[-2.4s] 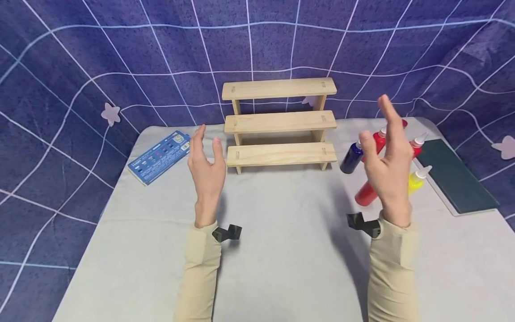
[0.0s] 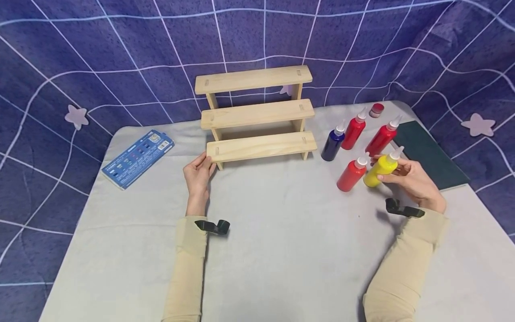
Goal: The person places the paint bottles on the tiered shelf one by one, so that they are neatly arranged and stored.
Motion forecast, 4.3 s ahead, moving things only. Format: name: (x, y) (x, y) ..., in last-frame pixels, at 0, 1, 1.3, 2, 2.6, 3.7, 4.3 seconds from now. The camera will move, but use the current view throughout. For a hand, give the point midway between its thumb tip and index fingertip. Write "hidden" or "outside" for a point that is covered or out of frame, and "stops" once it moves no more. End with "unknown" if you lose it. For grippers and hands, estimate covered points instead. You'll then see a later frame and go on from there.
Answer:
yellow paint bottle: (382, 169) (402, 138) (393, 128) (317, 106) (295, 95) stops
right hand: (371, 169) (394, 135) (385, 124) (307, 103) (286, 89) (285, 89) (298, 81)

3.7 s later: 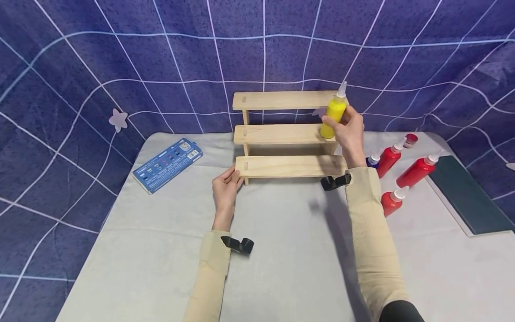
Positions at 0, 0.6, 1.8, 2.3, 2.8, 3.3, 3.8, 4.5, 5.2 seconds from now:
orange-red paint bottle: (390, 203) (390, 203) (390, 203) (390, 203) (389, 203) (391, 197) (377, 178) (347, 148) (309, 122)
right hand: (323, 110) (340, 105) (414, 154) (394, 184) (376, 202) (377, 194) (364, 175) (333, 143) (296, 118)

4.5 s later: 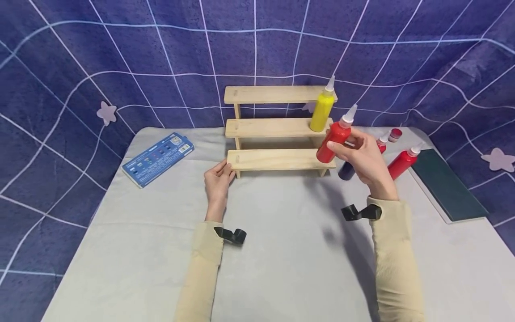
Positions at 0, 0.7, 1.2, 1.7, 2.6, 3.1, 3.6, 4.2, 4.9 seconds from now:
orange-red paint bottle: (335, 140) (299, 115) (289, 112) stops
right hand: (322, 136) (286, 112) (277, 108) (277, 109) (319, 105) (373, 113) (429, 118) (404, 146) (389, 158)

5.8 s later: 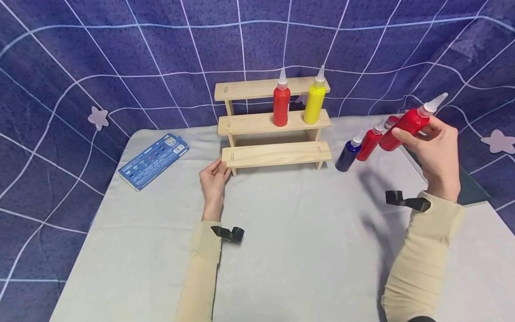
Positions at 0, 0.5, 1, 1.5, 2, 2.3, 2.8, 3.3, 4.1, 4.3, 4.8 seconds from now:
red paint bottle: (406, 128) (373, 124) (329, 131) (320, 137) stops
right hand: (392, 124) (361, 118) (318, 128) (309, 134) (308, 135) (309, 134) (333, 116) (384, 102) (370, 130) (361, 137) (363, 137)

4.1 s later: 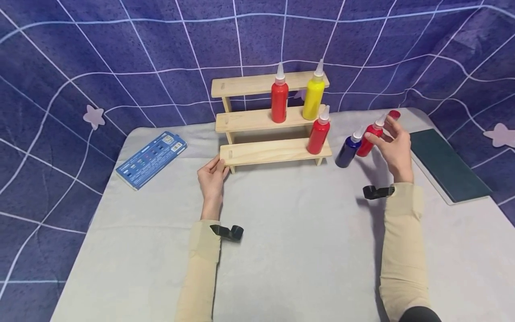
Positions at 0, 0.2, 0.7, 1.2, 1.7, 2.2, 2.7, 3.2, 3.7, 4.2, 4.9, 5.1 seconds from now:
red paint bottle: (370, 139) (369, 139) (373, 137) (391, 124) (382, 119) (330, 129) (291, 140) (285, 139) stops
right hand: (370, 125) (361, 133) (363, 132) (382, 117) (374, 114) (323, 125) (285, 138) (281, 136) (281, 135) (291, 126) (360, 116) (350, 129)

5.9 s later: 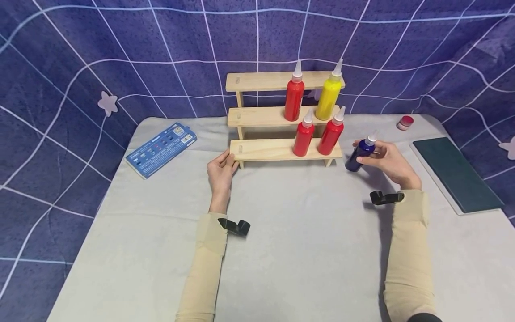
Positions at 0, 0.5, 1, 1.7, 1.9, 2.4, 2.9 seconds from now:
dark blue paint bottle: (360, 155) (364, 151) (335, 156) (288, 148) (276, 144) (268, 139) (269, 139)
right hand: (350, 152) (354, 149) (325, 157) (279, 146) (269, 141) (261, 134) (262, 135)

